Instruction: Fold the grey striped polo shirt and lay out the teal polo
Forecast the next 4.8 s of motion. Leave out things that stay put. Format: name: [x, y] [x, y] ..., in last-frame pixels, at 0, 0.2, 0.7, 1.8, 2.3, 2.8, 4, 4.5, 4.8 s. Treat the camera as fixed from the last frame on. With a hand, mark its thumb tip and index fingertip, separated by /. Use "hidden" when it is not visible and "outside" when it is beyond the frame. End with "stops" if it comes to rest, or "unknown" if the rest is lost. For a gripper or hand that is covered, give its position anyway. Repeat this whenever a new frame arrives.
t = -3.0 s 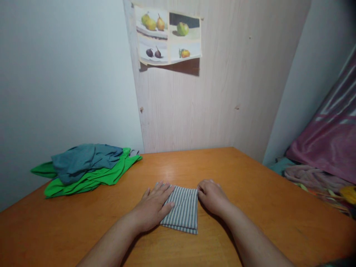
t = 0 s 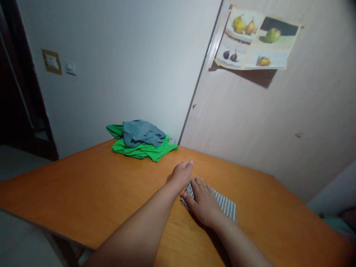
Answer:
grey striped polo shirt: [210, 204] [210, 204] [210, 204] [208, 198] [221, 188] [219, 189] [226, 213] stops
left hand: [193, 162]/[194, 170] [202, 169]/[202, 173] [227, 222]/[229, 208] [218, 218]/[230, 209] [223, 175]/[222, 167] [205, 165]/[211, 167] [199, 190]/[196, 192] [198, 190]/[198, 187] [201, 190]/[201, 190]
right hand: [185, 194]/[192, 181] [210, 190]/[208, 181] unknown

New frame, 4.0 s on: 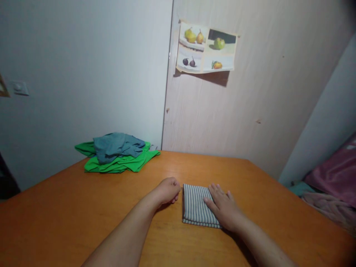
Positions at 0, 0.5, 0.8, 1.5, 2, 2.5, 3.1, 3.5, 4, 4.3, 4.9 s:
left hand: [181, 191]/[179, 193] [181, 191]/[181, 187] [183, 190]/[184, 190] [184, 193]/[187, 191] [185, 189]/[186, 190] [182, 188]/[186, 188] [182, 185]/[184, 185] [180, 184]/[182, 185] [196, 185]/[198, 180] [206, 199]/[204, 190] [206, 203]/[199, 188]
right hand: [205, 198]/[208, 186] [204, 193]/[204, 185] [196, 197]/[198, 187] [197, 198]/[199, 187] [192, 206]/[190, 189] [191, 207]/[189, 190] [189, 208]/[188, 190] [191, 200]/[193, 185] [218, 187]/[216, 184] [208, 188]/[209, 182] [201, 194]/[204, 186]

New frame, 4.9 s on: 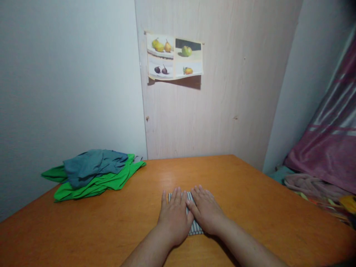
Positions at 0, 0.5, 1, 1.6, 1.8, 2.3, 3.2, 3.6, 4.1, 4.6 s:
left hand: [193, 209]/[187, 194] [192, 210]/[183, 195] [192, 208]/[183, 194] [192, 214]/[183, 197] [181, 205]/[174, 192] [165, 194]/[165, 191] stops
right hand: [187, 201]/[192, 192] [187, 202]/[192, 192] [188, 201]/[192, 191] [188, 201]/[192, 191] [186, 198]/[191, 187] [184, 207]/[190, 192] [168, 212]/[176, 195] [164, 215]/[172, 198] [189, 198]/[195, 187] [190, 197]/[195, 190]

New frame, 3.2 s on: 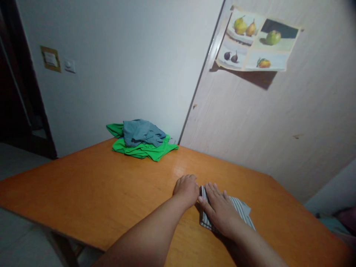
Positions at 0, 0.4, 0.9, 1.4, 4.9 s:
right hand: [199, 200]/[205, 187] [196, 201]/[201, 188] [220, 196]/[225, 189] [222, 196]/[223, 192] unknown

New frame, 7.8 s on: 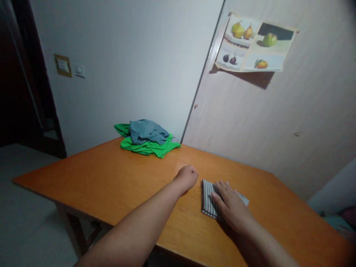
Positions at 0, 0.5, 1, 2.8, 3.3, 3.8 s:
grey striped polo shirt: [224, 202] [224, 202] [224, 202] [258, 170] [259, 169] [262, 170]
right hand: [213, 196]/[215, 186] [206, 199]/[207, 186] [220, 222]/[217, 204] [260, 176]/[256, 174] [258, 174]/[256, 171] [237, 175]/[237, 179]

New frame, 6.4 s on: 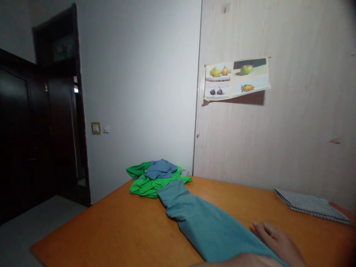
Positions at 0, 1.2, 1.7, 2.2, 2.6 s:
teal polo shirt: hidden [220, 239] [231, 240] [221, 249] [224, 263]
right hand: [254, 225]/[263, 240] [263, 231]/[264, 236] [275, 222]/[275, 227] outside [255, 234]/[257, 240]

